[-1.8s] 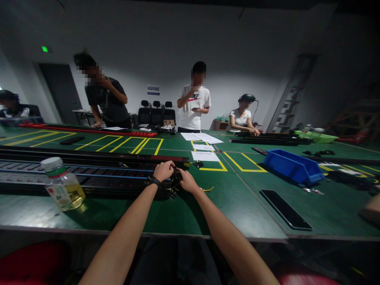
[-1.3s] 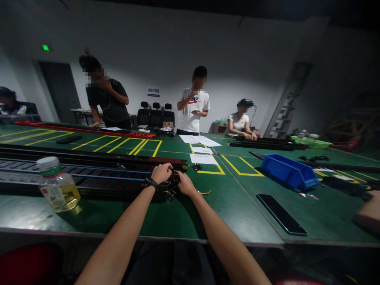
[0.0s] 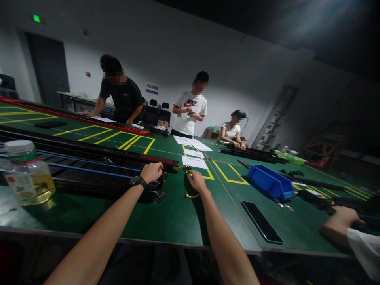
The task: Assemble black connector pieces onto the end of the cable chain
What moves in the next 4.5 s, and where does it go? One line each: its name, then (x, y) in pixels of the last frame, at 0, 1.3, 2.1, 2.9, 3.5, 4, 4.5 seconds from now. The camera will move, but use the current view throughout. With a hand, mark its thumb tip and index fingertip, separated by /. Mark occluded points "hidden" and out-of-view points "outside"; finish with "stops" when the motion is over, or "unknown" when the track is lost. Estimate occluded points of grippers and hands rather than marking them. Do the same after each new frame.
short yellow wire: (192, 196) (192, 196) (192, 196) (192, 196) (188, 191) (184, 188) (179, 182)

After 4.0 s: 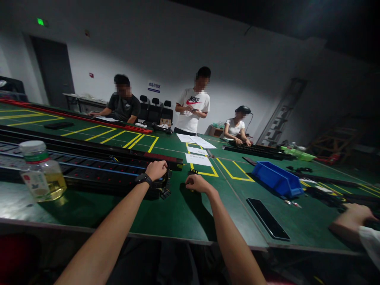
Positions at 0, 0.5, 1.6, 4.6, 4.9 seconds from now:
short yellow wire: (188, 184) (183, 178) (179, 178) (186, 165) (186, 165)
right hand: (188, 186)/(185, 185) (181, 180)/(178, 177) (179, 180)/(175, 179) (188, 164)/(188, 165) unknown

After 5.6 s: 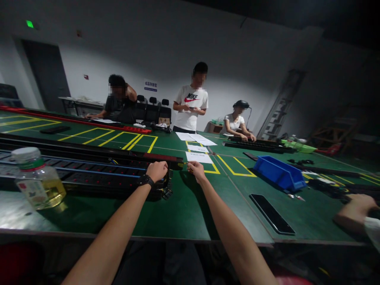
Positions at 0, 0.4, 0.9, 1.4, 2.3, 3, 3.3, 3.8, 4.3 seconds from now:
right hand: (187, 164)/(189, 163) (188, 163)/(189, 163) (188, 164)/(187, 164) (188, 164)/(187, 162) (194, 166)/(191, 162) (197, 170)/(194, 167) (194, 169)/(195, 166) (196, 170)/(197, 166) (198, 169)/(198, 168)

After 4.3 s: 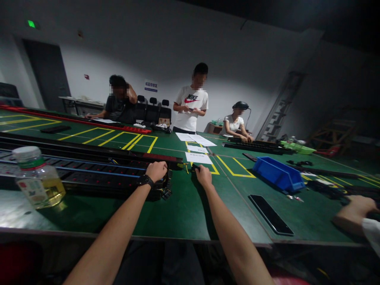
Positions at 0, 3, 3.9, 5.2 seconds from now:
small black connector piece: (195, 167) hidden (187, 166) (186, 167)

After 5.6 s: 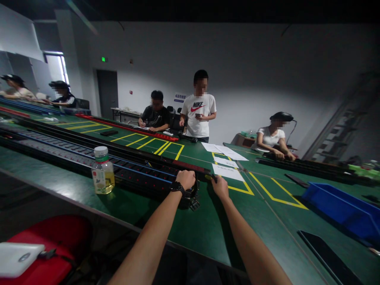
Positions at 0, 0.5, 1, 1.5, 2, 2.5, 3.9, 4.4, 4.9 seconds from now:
left hand: (192, 177)/(194, 179) (192, 177)/(194, 179) (193, 176)/(194, 179) (193, 176)/(194, 178) (192, 175)/(194, 178) (193, 175)/(194, 178) (194, 171)/(196, 170) (194, 193)/(193, 191) (196, 198)/(195, 196)
right hand: (213, 179)/(213, 178) (213, 179)/(213, 179) (214, 179)/(213, 179) (214, 179)/(213, 178) (215, 177)/(216, 175) (203, 180)/(202, 186) (196, 197)/(199, 201) (198, 192)/(201, 198) (198, 192)/(200, 198)

